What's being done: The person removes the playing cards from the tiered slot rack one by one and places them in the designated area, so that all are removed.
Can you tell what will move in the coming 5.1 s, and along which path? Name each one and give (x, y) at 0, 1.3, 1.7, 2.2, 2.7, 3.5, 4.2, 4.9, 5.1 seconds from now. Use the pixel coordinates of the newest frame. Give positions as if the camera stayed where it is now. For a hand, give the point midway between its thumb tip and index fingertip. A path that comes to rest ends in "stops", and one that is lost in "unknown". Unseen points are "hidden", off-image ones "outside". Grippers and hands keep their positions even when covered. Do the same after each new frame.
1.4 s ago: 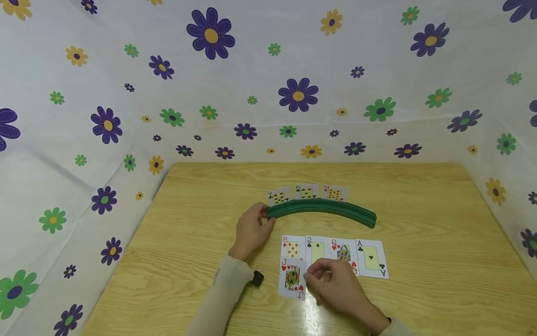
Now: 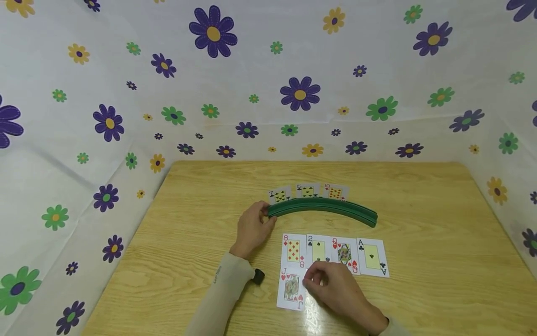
ten of diamonds card: (336, 193) (336, 193) (336, 193) (335, 194) (337, 194) (329, 228) (322, 270) (319, 286) (319, 287)
right hand: (305, 277) (344, 195) (347, 187) (347, 189) (351, 191) (347, 218) (334, 252) (329, 265) (329, 266)

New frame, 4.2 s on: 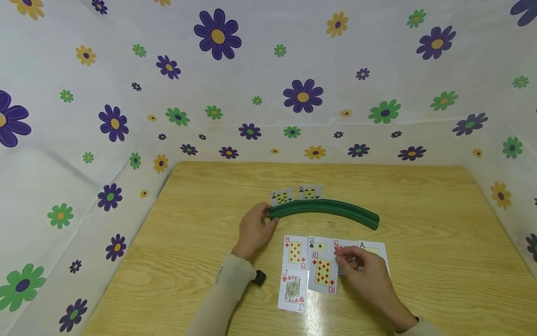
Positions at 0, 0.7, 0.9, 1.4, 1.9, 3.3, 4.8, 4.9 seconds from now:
ten of diamonds card: (323, 272) (320, 287) (320, 289) stops
right hand: (335, 254) (330, 267) (330, 268) (330, 269) (329, 264) (323, 193) (327, 185) (327, 185)

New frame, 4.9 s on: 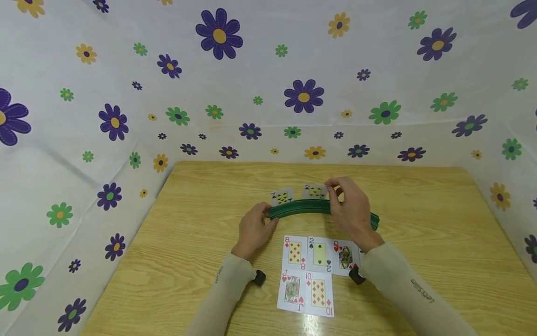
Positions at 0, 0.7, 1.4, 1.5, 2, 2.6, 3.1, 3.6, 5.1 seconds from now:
five of clubs card: (315, 191) (329, 212) (340, 237) (340, 241) (343, 254) (347, 273) (350, 285) (349, 291) (347, 298)
right hand: (328, 185) (341, 199) (350, 222) (351, 225) (353, 235) (356, 251) (355, 261) (356, 269) (349, 265)

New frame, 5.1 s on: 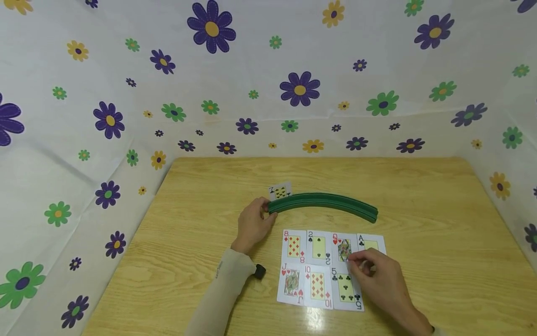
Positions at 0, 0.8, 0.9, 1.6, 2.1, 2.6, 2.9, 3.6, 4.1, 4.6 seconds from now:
seven of clubs card: (280, 192) (280, 192) (280, 192) (280, 192) (280, 192) (281, 192) (280, 193) (289, 194) (303, 203) (316, 214)
right hand: (348, 259) (325, 228) (320, 222) (304, 199) (295, 185) (288, 186) (288, 186) (298, 190) (313, 201) (326, 211)

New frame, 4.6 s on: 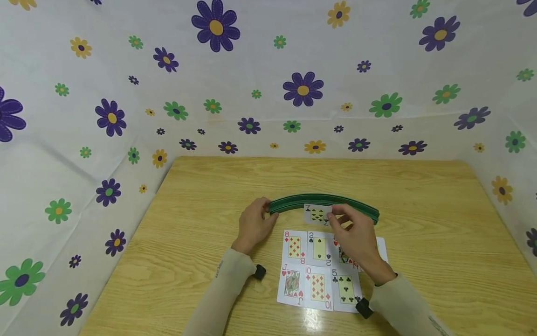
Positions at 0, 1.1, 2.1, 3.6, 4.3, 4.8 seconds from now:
seven of clubs card: (317, 215) (339, 233) (368, 249) (379, 283) (377, 292) (378, 295)
right hand: (328, 212) (351, 231) (379, 243) (390, 272) (387, 279) (386, 280)

